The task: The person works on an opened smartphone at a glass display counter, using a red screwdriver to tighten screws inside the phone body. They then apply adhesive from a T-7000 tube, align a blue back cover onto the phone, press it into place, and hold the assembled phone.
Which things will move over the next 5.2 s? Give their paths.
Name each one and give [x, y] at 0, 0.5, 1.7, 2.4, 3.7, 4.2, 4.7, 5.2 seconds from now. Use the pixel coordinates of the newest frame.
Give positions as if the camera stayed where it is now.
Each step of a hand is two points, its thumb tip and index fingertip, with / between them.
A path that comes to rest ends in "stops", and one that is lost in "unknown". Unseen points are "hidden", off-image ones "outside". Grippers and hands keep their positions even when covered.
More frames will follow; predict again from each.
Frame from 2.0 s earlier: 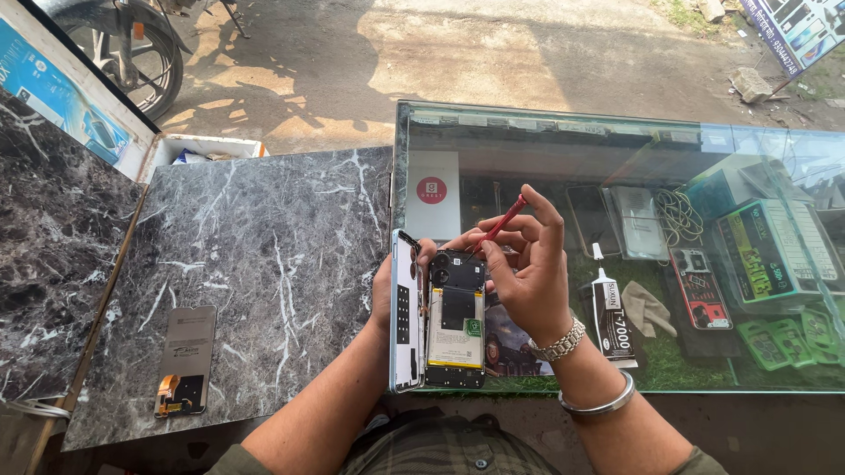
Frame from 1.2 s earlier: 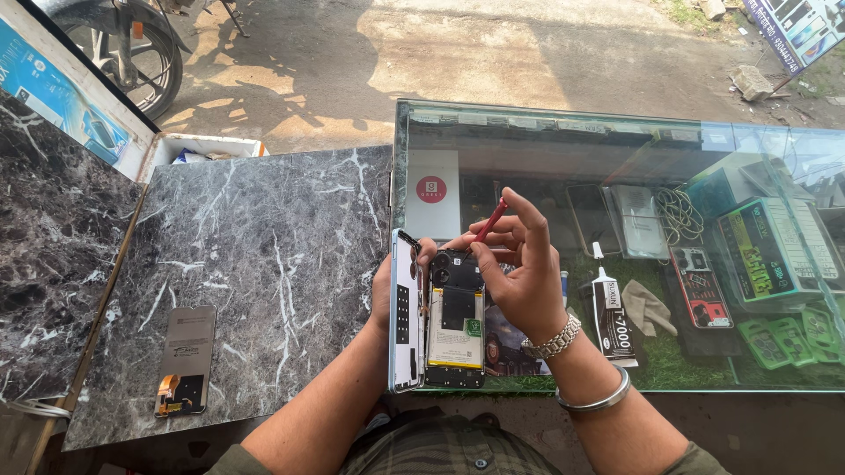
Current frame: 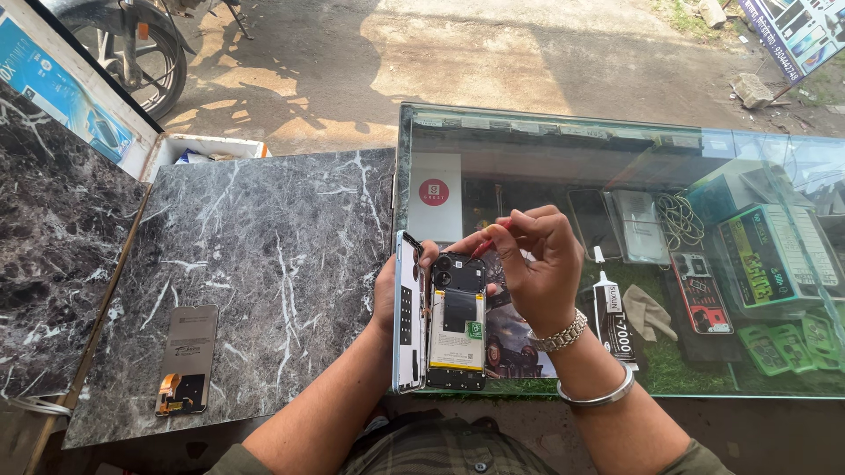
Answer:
red screwdriver: [490, 241] [492, 233] [523, 257] [507, 276] [506, 266] [506, 266] [501, 237] [468, 229]
right hand: [494, 230]/[512, 220] [499, 234]/[515, 221] [509, 275]/[562, 218] [507, 276]/[529, 256] [511, 269]/[528, 250] [512, 268]/[530, 255] [488, 260]/[528, 200] [462, 245]/[494, 191]

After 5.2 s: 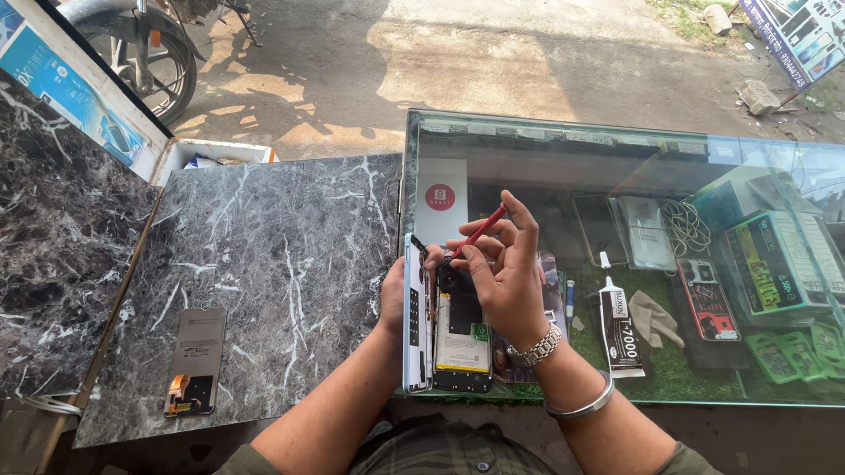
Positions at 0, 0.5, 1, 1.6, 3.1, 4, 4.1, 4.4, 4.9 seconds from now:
red screwdriver: [478, 234] [449, 251] [454, 251] [457, 251] [577, 316] [512, 281] [511, 278] [525, 261] [483, 254]
left hand: [423, 248]/[428, 263] [421, 249]/[427, 265] [420, 249]/[425, 266] [417, 251]/[424, 269] [414, 254]/[427, 281] [410, 247]/[429, 275] stops
right hand: [472, 250]/[504, 195] [443, 267]/[458, 222] [453, 247]/[469, 227] [454, 234]/[472, 222] [554, 328]/[567, 281] [503, 291]/[508, 248] [501, 291]/[519, 244] [499, 273]/[532, 235] [465, 260]/[490, 237]

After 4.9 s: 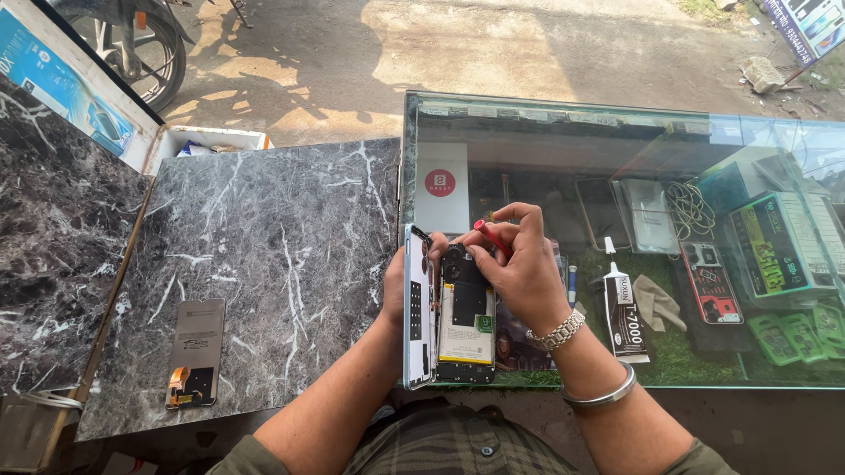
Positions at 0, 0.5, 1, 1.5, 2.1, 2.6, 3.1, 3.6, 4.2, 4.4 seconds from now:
red screwdriver: [492, 237] [489, 238] [512, 207] [504, 208] [500, 209] [478, 216] [481, 219] stops
right hand: [473, 245]/[500, 219] [471, 243]/[495, 220] [511, 219]/[517, 163] [496, 215]/[534, 161] [494, 215]/[527, 162] [472, 228]/[484, 189] [483, 212]/[499, 188] [482, 209]/[496, 196] [484, 208]/[493, 190] [480, 204]/[490, 191]

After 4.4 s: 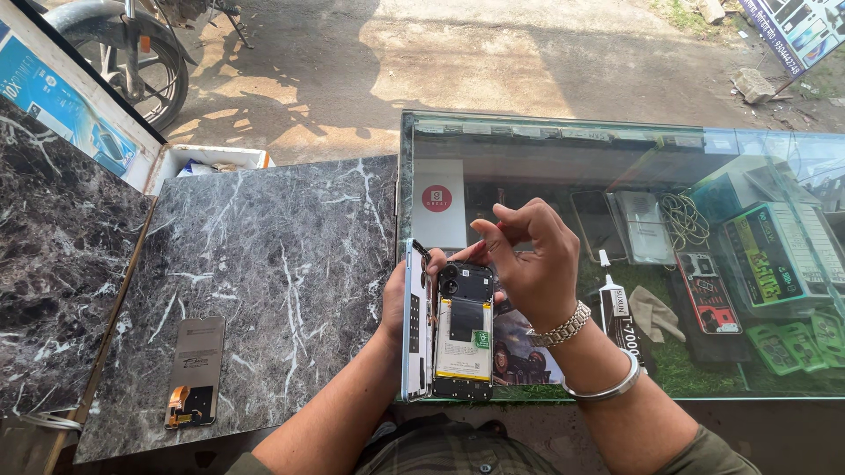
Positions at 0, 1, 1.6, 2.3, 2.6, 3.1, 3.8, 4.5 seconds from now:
red screwdriver: [485, 240] [550, 287] [515, 263] [490, 286] [481, 290] [515, 248] [499, 258] [497, 259]
left hand: [419, 247]/[433, 276] [401, 247]/[423, 281] [407, 244]/[426, 277] [419, 251]/[431, 276] [421, 252]/[432, 274] [414, 248]/[432, 276] stops
right hand: [481, 222]/[491, 208] [532, 304]/[538, 257] [510, 273]/[531, 232] [473, 298]/[490, 269] [471, 297]/[483, 274] [511, 264]/[539, 205] [489, 271]/[523, 216] [487, 273]/[521, 218]

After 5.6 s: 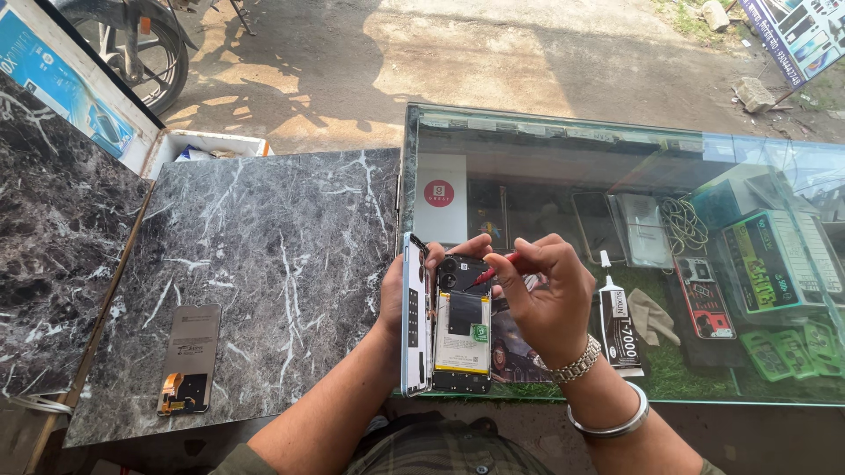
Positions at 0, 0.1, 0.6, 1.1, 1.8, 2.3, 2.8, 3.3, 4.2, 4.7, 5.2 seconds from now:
red screwdriver: [492, 272] [491, 263] [492, 273] [497, 263] [568, 302] [556, 282] [544, 273] [554, 282] [470, 280] [465, 282] [492, 247]
right hand: [495, 259]/[516, 242] [497, 265]/[515, 242] [488, 268]/[509, 252] [494, 270]/[523, 228] [547, 315]/[559, 271] [546, 294]/[557, 268] [531, 287]/[555, 255] [537, 294]/[548, 260] [457, 289]/[477, 260] [458, 287]/[470, 267] [490, 248]/[527, 199]

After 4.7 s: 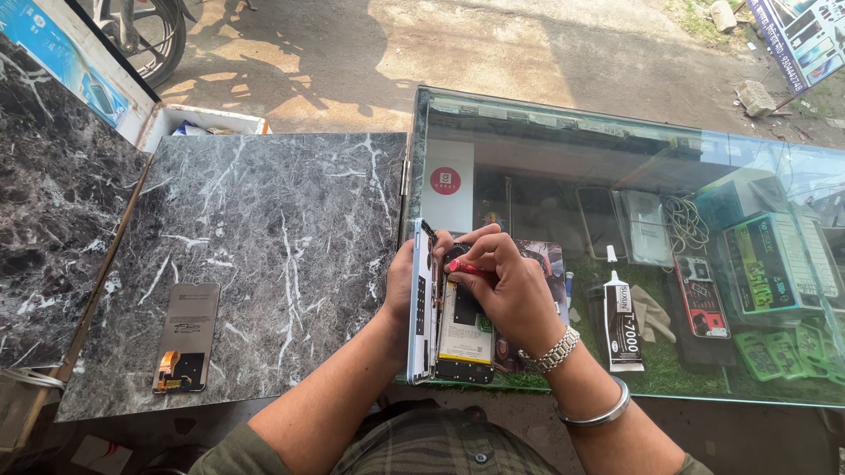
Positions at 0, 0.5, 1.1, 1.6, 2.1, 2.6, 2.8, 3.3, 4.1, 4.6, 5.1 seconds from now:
red screwdriver: [467, 269] [498, 235] [486, 239] [484, 240] [477, 243] [470, 251] [469, 247] [473, 255] [573, 241] [556, 291] [550, 292]
left hand: [434, 232]/[438, 251] [430, 227]/[440, 252] [429, 231]/[437, 253] [430, 232]/[436, 255] [430, 231]/[443, 251] [431, 232]/[436, 251] [429, 233]/[434, 253] [431, 233]/[435, 252] [424, 227]/[442, 256] stops
right hand: [461, 275]/[474, 255] [496, 236]/[536, 187] [483, 241]/[517, 195] [480, 243]/[513, 197] [461, 259]/[493, 212] [473, 248]/[488, 228] [473, 244]/[486, 224] [468, 248]/[490, 228] [571, 258]/[568, 203] [545, 303]/[549, 274] [546, 302]/[543, 284]

